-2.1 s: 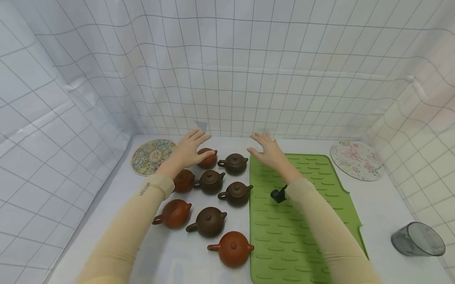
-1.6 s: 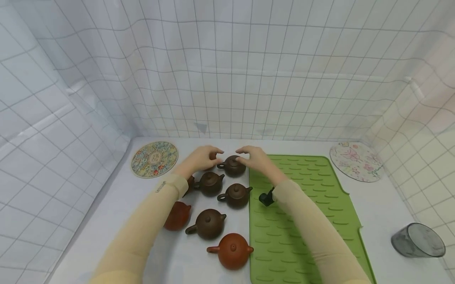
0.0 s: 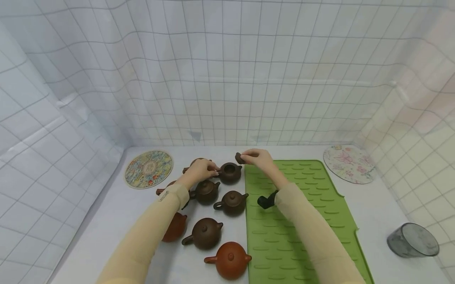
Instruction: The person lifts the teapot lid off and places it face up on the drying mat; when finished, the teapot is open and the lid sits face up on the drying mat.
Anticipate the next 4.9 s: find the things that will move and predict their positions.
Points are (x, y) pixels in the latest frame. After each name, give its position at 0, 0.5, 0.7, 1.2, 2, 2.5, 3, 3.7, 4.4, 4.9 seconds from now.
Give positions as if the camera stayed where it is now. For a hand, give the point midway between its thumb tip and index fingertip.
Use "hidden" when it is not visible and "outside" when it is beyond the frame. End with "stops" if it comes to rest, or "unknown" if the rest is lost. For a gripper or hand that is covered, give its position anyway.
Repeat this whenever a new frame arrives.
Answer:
small dark brown teapot lid: (240, 158) (264, 160) (265, 164) (264, 169) stops
left hand: (212, 172) (212, 172) (212, 172) (212, 172) (212, 172) (205, 170) (212, 185) (215, 203) stops
right hand: (234, 156) (259, 157) (261, 160) (261, 165) (261, 165) (263, 164) (246, 171) (222, 195) stops

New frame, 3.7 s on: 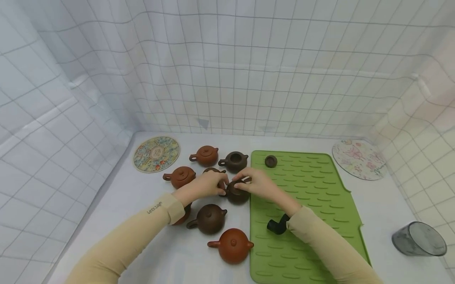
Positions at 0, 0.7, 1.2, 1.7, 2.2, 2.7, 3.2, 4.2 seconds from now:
dark brown teapot lid: (237, 187) (237, 187) (238, 187) (243, 179) (267, 174) (279, 171) (276, 178) (273, 181)
right hand: (226, 183) (228, 185) (228, 184) (237, 174) (259, 171) (274, 165) (271, 172) (271, 171)

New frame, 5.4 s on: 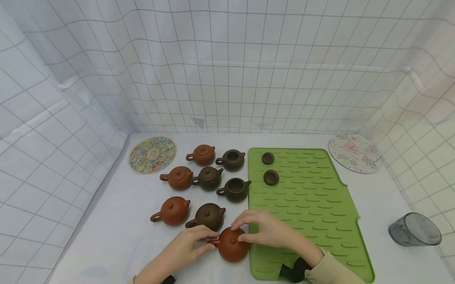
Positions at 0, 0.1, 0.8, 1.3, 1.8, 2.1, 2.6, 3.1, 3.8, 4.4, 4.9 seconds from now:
orange-red teapot lid: (233, 239) (233, 239) (233, 239) (233, 239) (236, 232) (248, 214) (266, 198) (277, 194) (275, 199) (273, 196) (271, 195)
right hand: (228, 234) (226, 237) (224, 242) (224, 243) (232, 228) (243, 210) (263, 192) (274, 189) (272, 191) (272, 190) (269, 179)

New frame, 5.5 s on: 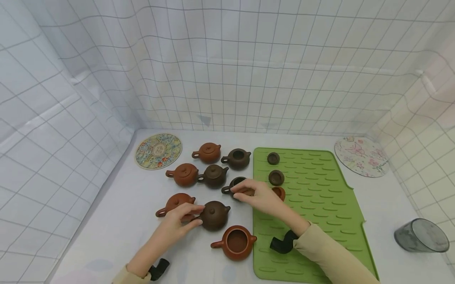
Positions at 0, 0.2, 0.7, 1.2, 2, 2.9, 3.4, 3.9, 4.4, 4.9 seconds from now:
large dark brown teapot lid: (213, 211) (213, 211) (213, 211) (213, 211) (216, 208) (257, 174) (300, 153) (300, 160) stops
right hand: (226, 193) (214, 203) (205, 211) (204, 211) (210, 202) (253, 167) (296, 149) (297, 155) (297, 155) (302, 153)

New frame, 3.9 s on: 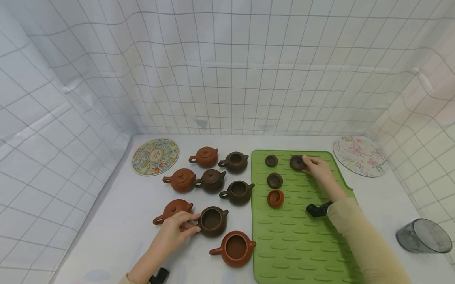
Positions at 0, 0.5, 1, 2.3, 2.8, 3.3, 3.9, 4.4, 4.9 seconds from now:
dark brown teapot lid: (212, 176) (212, 176) (212, 176) (212, 176) (211, 176) (211, 176) (213, 170) (237, 164) (278, 165)
left hand: (194, 222) (194, 223) (194, 220) (192, 170) (196, 179) stops
right hand: (295, 156) (296, 157) (301, 155) (204, 167) (199, 175) (201, 175) (208, 166) (232, 162) (274, 160)

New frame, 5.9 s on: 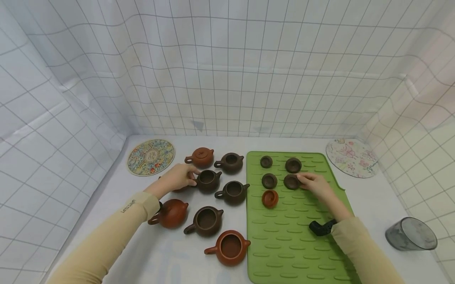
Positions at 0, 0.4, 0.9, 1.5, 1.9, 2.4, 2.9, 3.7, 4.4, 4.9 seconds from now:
reddish-brown teapot lid: (202, 153) (202, 153) (202, 153) (202, 153) (202, 153) (201, 152) (200, 152) (214, 143) (276, 170) (293, 187)
left hand: (191, 179) (191, 179) (186, 163) (182, 150) (182, 153) stops
right hand: (288, 174) (287, 173) (284, 159) (214, 144) (194, 148) (191, 150) (193, 152) (210, 142) (269, 167) (287, 183)

